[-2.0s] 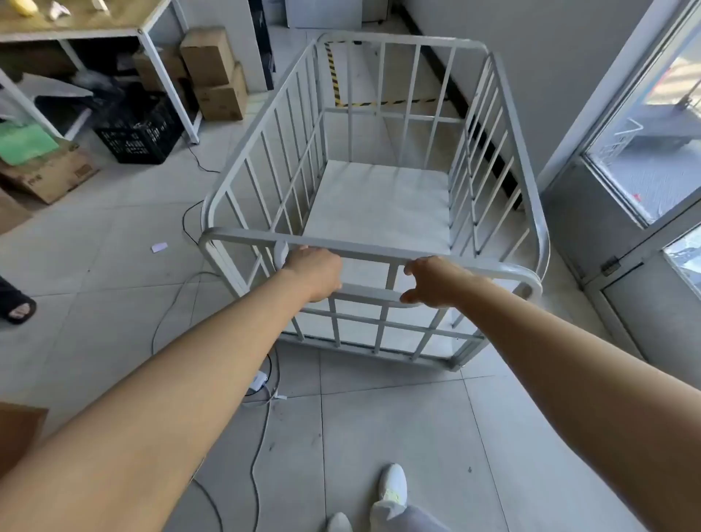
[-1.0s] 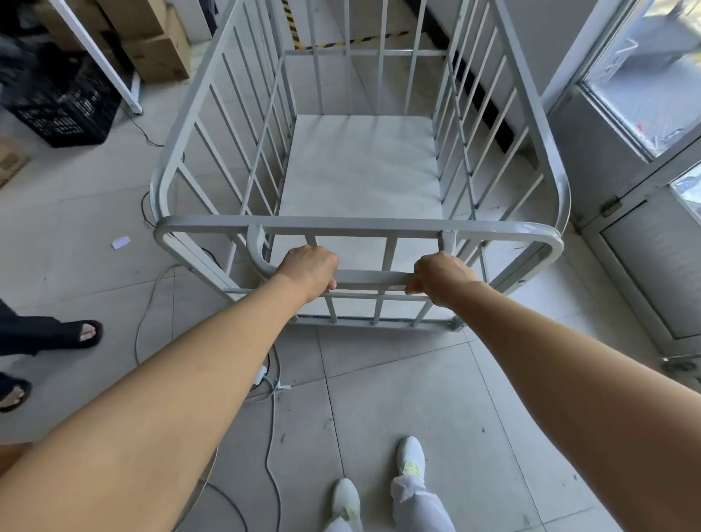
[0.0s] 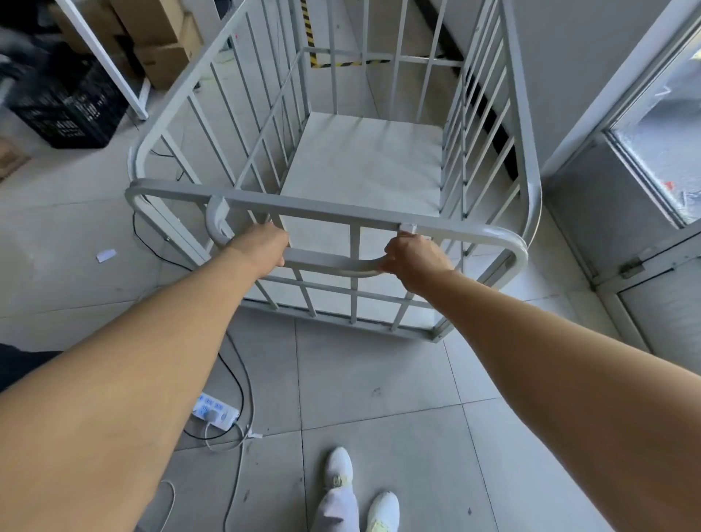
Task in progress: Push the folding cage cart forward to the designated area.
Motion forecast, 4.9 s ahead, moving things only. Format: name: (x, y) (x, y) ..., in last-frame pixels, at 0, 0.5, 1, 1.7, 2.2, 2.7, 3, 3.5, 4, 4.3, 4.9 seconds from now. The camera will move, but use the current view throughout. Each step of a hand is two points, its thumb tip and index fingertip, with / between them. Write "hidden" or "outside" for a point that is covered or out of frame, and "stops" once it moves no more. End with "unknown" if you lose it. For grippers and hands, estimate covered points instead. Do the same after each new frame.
white metal cage cart: (359, 176) (373, 124) (439, 102) (481, 63) (488, 29) outside outside outside outside outside outside
left hand: (275, 257)/(273, 256) (301, 210)/(297, 212) (394, 186)/(384, 185) (467, 134)/(459, 135) (471, 101)/(461, 100) (454, 66)/(446, 64) (435, 43)/(434, 34) (392, 15)/(384, 18) outside outside outside
right hand: (382, 261)/(390, 261) (412, 210)/(407, 210) (496, 172)/(486, 178) (546, 126)/(531, 126) (541, 90)/(525, 91) (515, 62)/(505, 65) (493, 38)/(481, 44) (452, 9)/(444, 17) outside outside outside

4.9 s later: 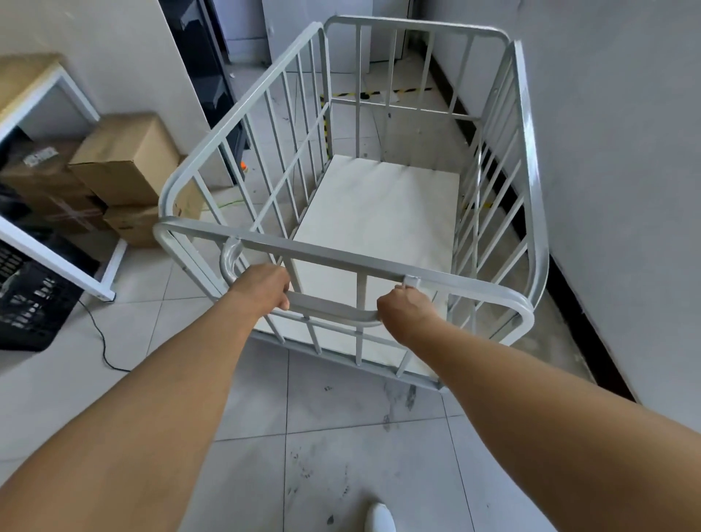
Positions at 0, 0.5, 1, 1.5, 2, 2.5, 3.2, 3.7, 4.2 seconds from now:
white metal cage cart: (380, 222) (377, 185) (432, 150) (433, 117) (434, 88) (445, 63) (438, 36) (428, 21) (408, 14)
left hand: (284, 304)/(279, 300) (324, 263)/(315, 257) (400, 222)/(388, 216) (408, 177)/(399, 175) (413, 143)/(405, 138) (432, 110)/(423, 107) (438, 77)/(430, 75) (416, 61)/(408, 60) (388, 52)/(381, 51)
right hand: (400, 307)/(391, 306) (420, 263)/(413, 263) (490, 214)/(479, 221) (487, 174)/(480, 179) (481, 139)/(474, 147) (490, 106)/(485, 117) (491, 71)/(484, 79) (465, 56)/(459, 63) (437, 50)/(431, 57)

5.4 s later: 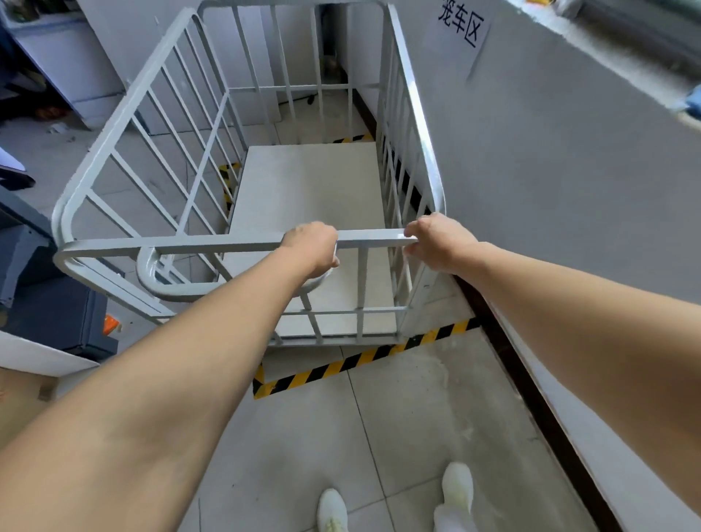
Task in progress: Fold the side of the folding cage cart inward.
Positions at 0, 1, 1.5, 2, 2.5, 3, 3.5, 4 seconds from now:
white metal cage cart: (301, 203) (367, 170) (379, 162) stops
left hand: (336, 255)/(326, 247) (417, 227)/(395, 218) (410, 233)/(387, 234) (411, 239)/(391, 240) (411, 237)/(388, 238) (409, 236)/(388, 237) (407, 236)/(386, 237) (401, 238)/(390, 241)
right hand: (407, 245)/(413, 238) (455, 203)/(442, 194) (446, 188)/(431, 182) (441, 199)/(423, 189) (444, 199)/(423, 189) (445, 200)/(423, 190) (445, 200)/(423, 190) (441, 199)/(439, 181)

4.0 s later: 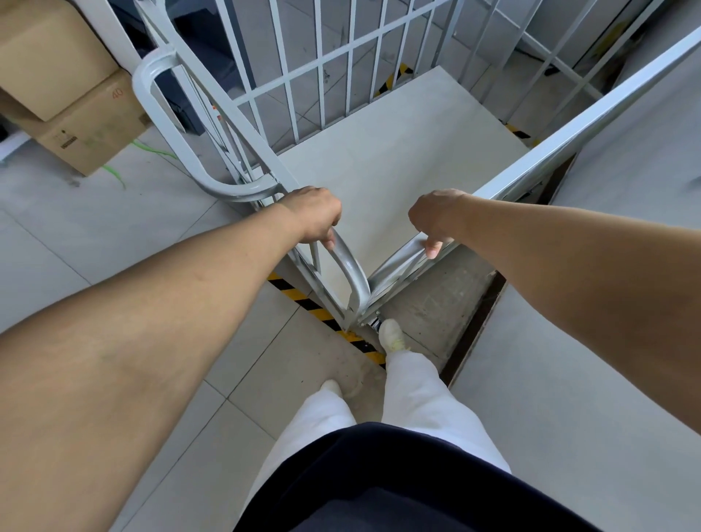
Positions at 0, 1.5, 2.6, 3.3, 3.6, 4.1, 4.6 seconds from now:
white metal cage cart: (386, 154) (386, 148) (396, 135) stops
left hand: (335, 244)/(321, 236) (318, 234)/(306, 226) (115, 115)/(124, 108) outside outside outside outside
right hand: (425, 255)/(440, 236) (414, 247)/(422, 231) (170, 144)/(193, 131) outside outside outside outside

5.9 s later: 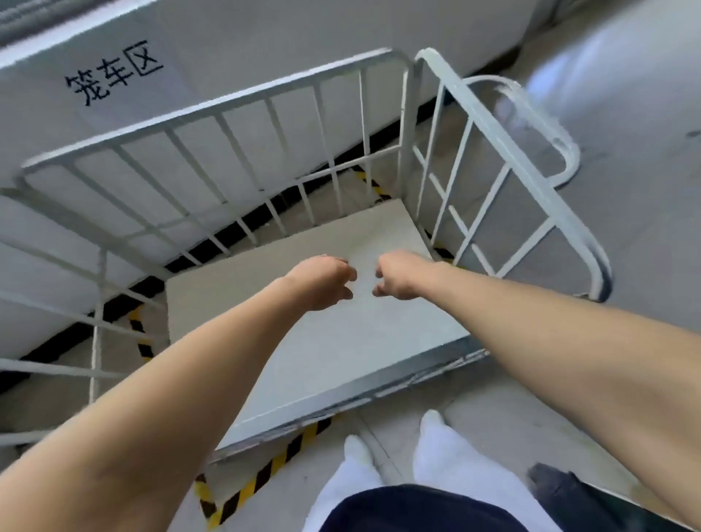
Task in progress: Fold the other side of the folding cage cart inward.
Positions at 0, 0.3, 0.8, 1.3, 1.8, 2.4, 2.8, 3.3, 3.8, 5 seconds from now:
white metal cage cart: (307, 285) (307, 285) (299, 278) (305, 280) (305, 281) (315, 274) (319, 271) (323, 270) (321, 267) (321, 263)
left hand: (351, 287)/(352, 273) (394, 337)/(392, 317) (377, 396)/(376, 368) (382, 378)/(380, 372) (391, 368)/(387, 366) (412, 341)/(404, 339) (420, 329)/(412, 329) (425, 319)/(418, 319) (432, 318)/(431, 316) (434, 336)/(421, 323)
right hand: (371, 287)/(384, 281) (421, 333)/(440, 324) (434, 375)/(451, 366) (455, 356)/(454, 363) (480, 343)/(465, 364) (498, 320)/(483, 337) (507, 310)/(490, 323) (508, 291)/(490, 302) stops

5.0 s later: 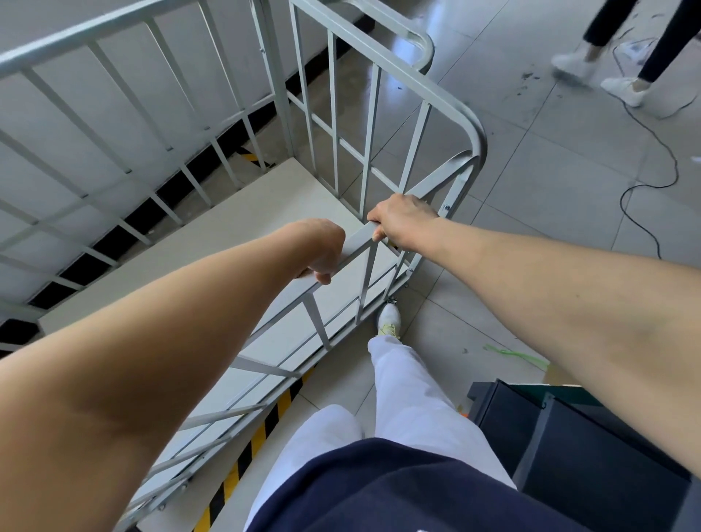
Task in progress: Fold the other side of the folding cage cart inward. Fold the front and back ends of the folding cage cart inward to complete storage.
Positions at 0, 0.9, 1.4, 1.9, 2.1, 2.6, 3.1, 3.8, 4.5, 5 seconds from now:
white metal cage cart: (214, 252) (214, 253) (212, 252) (218, 249) (219, 252) (233, 232) (233, 232) (233, 232) (233, 232) (252, 231)
left hand: (332, 279)/(315, 270) (332, 268)/(322, 261) (327, 273)/(318, 264) (330, 265)/(318, 264) (331, 275)/(322, 258) (385, 176)/(370, 167) (396, 118)/(384, 115) (434, 66)/(425, 72) (438, 19)/(421, 28) (447, 24)/(424, 45)
right hand: (394, 220)/(384, 231) (396, 214)/(386, 229) (396, 218)/(384, 231) (392, 219)/(394, 231) (379, 232)/(391, 232) (410, 157)/(410, 155) (423, 108)/(418, 105) (446, 57)/(439, 61) (431, 16)/(419, 17) (428, 17)/(399, 22)

